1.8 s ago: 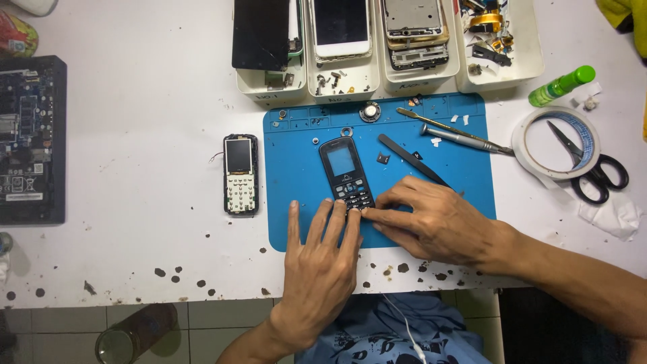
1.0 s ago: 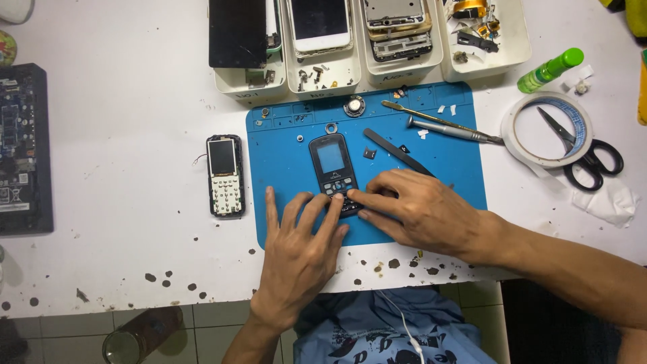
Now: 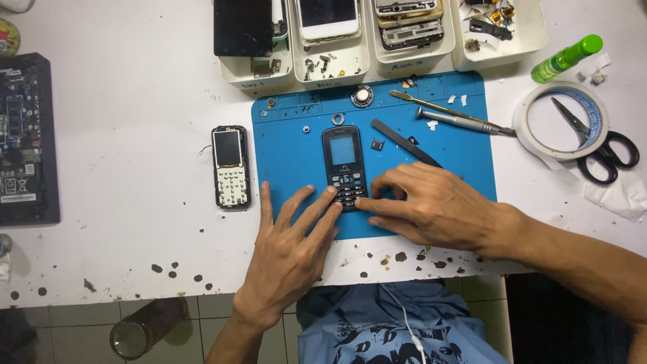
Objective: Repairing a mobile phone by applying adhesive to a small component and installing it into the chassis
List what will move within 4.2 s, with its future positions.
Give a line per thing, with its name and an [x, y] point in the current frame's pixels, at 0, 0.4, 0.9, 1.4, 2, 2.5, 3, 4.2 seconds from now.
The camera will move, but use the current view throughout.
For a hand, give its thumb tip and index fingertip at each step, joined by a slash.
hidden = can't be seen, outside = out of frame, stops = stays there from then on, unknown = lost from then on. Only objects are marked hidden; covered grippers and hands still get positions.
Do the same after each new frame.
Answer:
black tweezers: [406, 145] [406, 145] [406, 145] [406, 145] [406, 145] [406, 145] [406, 145] [437, 142]
left hand: [336, 230]/[341, 205] [328, 226]/[340, 204] [327, 223]/[339, 204] [303, 221]/[339, 189] [348, 228]/[358, 198] [343, 215]/[363, 196] [360, 230]/[357, 198] [371, 222]/[369, 199]
right hand: [374, 222]/[359, 202] [365, 228]/[356, 201] [369, 229]/[357, 196] [364, 234]/[354, 188] [428, 137]/[434, 127] [430, 135]/[435, 123] [442, 120]/[449, 113] [455, 164]/[446, 153]

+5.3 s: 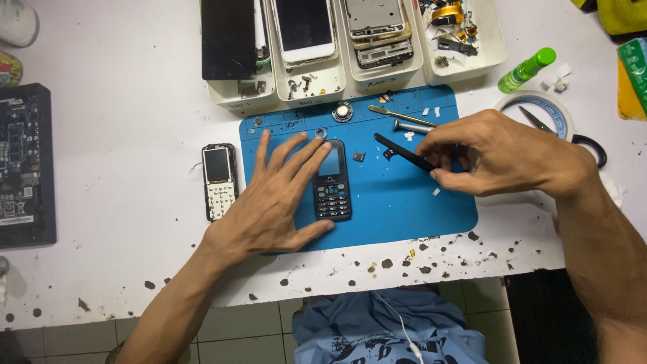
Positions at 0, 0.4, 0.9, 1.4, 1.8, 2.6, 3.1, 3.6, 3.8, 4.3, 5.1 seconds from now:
black tweezers: [413, 158] [408, 164] [401, 169] stops
small dark square phone component: [359, 157] [359, 157] [359, 157] [359, 157] [359, 157] [330, 146] [307, 138] [273, 149] [277, 150] [319, 160] [330, 167]
roll of white double-sided tape: [533, 124] [533, 124] [533, 124] [533, 124] [533, 124] [533, 124] [527, 127] [541, 128] [563, 159] [412, 181] [396, 198]
left hand: [336, 228]/[330, 146] [332, 229]/[327, 146] [314, 229]/[322, 182] [312, 228]/[315, 217] [315, 198]/[309, 193] [356, 156]/[353, 155] [301, 144]/[309, 139] [273, 156]/[273, 136] [278, 159]/[268, 144] [318, 173]/[319, 149] [328, 173]/[329, 150]
right hand: [436, 176]/[415, 159] [437, 175]/[413, 159] [418, 178]/[406, 151] [352, 252]/[343, 210] [443, 119]/[453, 110] [530, 169]/[529, 137] [517, 177]/[521, 138] [547, 147]/[543, 119] [568, 142]/[587, 122] [406, 202]/[392, 156] [399, 196]/[378, 184]

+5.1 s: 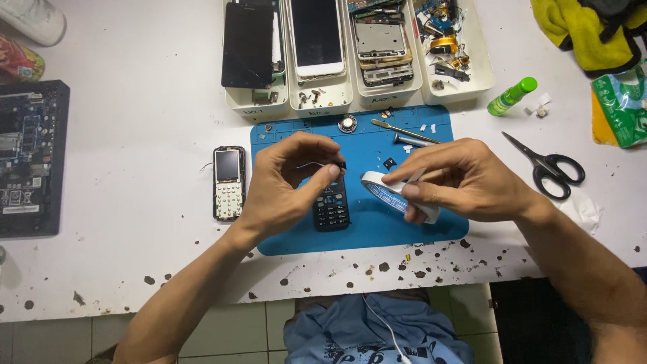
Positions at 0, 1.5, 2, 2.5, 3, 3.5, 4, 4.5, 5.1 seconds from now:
small dark square phone component: [341, 166] [368, 201] [356, 207] [352, 212] [352, 198] [359, 197] [360, 197] stops
roll of white double-sided tape: [400, 196] [430, 159] [385, 201] [397, 217] [410, 206] [403, 205] stops
left hand: [338, 172]/[340, 150] [370, 206]/[366, 194] [362, 214]/[358, 205] [355, 217]/[352, 210] [355, 211]/[363, 188] [361, 210]/[362, 187] [360, 209]/[363, 188] [361, 211]/[362, 187] [356, 201]/[361, 190]
right hand: [403, 194]/[384, 184] [386, 190]/[384, 175] [382, 241]/[381, 211] [367, 239]/[362, 220] [375, 227]/[381, 199] [368, 212]/[373, 194] [367, 211]/[370, 193] [367, 208]/[370, 192] [362, 212]/[368, 189]

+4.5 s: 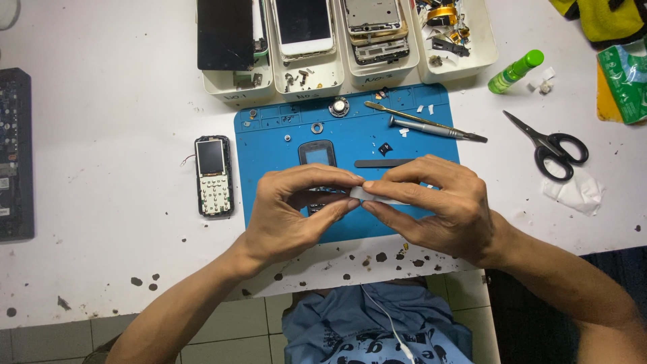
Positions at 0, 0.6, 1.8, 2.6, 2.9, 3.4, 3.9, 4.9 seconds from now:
small dark square phone component: [357, 192] [359, 188] [353, 178] [349, 216] [341, 211] stops
roll of white double-sided tape: [402, 199] [399, 199] [397, 195] [387, 225] [385, 227] [378, 238] [375, 237] [380, 239]
black-handled scissors: [547, 146] [547, 146] [547, 146] [547, 146] [547, 146] [547, 140] [581, 134] [402, 178]
left hand: [358, 206]/[359, 181] [352, 197]/[357, 184] [350, 182]/[356, 167] [344, 213]/[348, 207] [336, 212]/[337, 208] [338, 216]/[339, 205] [340, 214]/[338, 202] [345, 215]/[339, 204]
right hand: [364, 203]/[367, 187] [359, 208]/[365, 184] [378, 212]/[390, 155] [359, 265]/[365, 234] [367, 281]/[365, 249] [560, 157]/[559, 121] [598, 158]/[581, 110] [422, 155]/[388, 163]

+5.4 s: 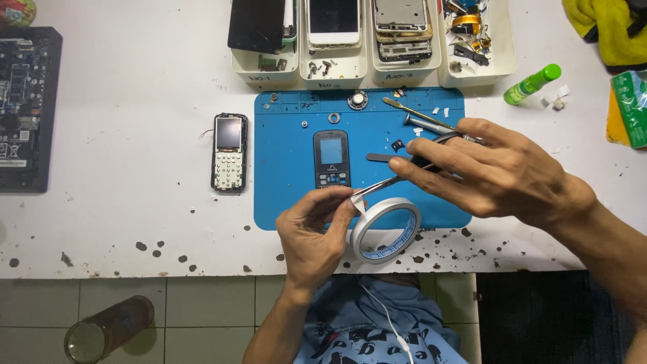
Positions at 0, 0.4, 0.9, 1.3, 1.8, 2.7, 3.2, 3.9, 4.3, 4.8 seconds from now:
small dark square phone component: [355, 198] [353, 198] [354, 198] [356, 194] [357, 195] [360, 188] [360, 186] [378, 197] [375, 201] [363, 197]
roll of white double-sided tape: [386, 231] [385, 232] [386, 233] [387, 233] [389, 234] [387, 232] [390, 234] [390, 234] [397, 239] [414, 228]
black-handled scissors: [412, 170] [409, 178] [411, 181] [412, 180] [412, 184] [407, 166] [537, 160] stops
left hand: [356, 204]/[352, 191] [355, 204]/[338, 174] [356, 204]/[337, 179] [358, 201]/[336, 181] [357, 203]/[331, 186] [362, 193]/[336, 180] [361, 192]/[337, 179] [378, 202]/[356, 183] [375, 205]/[351, 188] [365, 201]/[363, 187]
right hand: [430, 152]/[396, 160] [430, 162]/[398, 168] [431, 169]/[399, 173] [429, 169]/[398, 169] [429, 177]/[397, 171] [413, 168]/[396, 144] [538, 173]/[544, 161] [419, 230]/[402, 171] [406, 219]/[389, 200] [426, 208]/[422, 205]

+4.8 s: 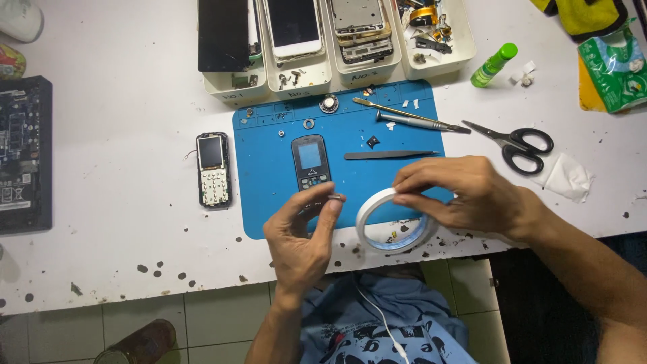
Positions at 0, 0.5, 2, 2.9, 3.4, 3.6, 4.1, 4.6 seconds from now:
small dark square phone component: [336, 197] [296, 181] [347, 152] [342, 163] [342, 163] [335, 155] [343, 164] [343, 161]
roll of white double-sided tape: [395, 220] [541, 113] [526, 108] stops
left hand: [338, 200]/[335, 187] [295, 189]/[299, 178] [346, 164]/[328, 134] [340, 166]/[326, 151] [341, 168]/[324, 157] [332, 157]/[324, 149] [337, 165]/[339, 168] [338, 166]/[343, 167]
right hand: [400, 200]/[396, 197] [552, 76]/[554, 77] [352, 149]/[354, 150] [347, 159]/[344, 159] [351, 156]/[345, 159] [356, 148]/[338, 148] [346, 168]/[342, 153] [350, 165]/[343, 151]

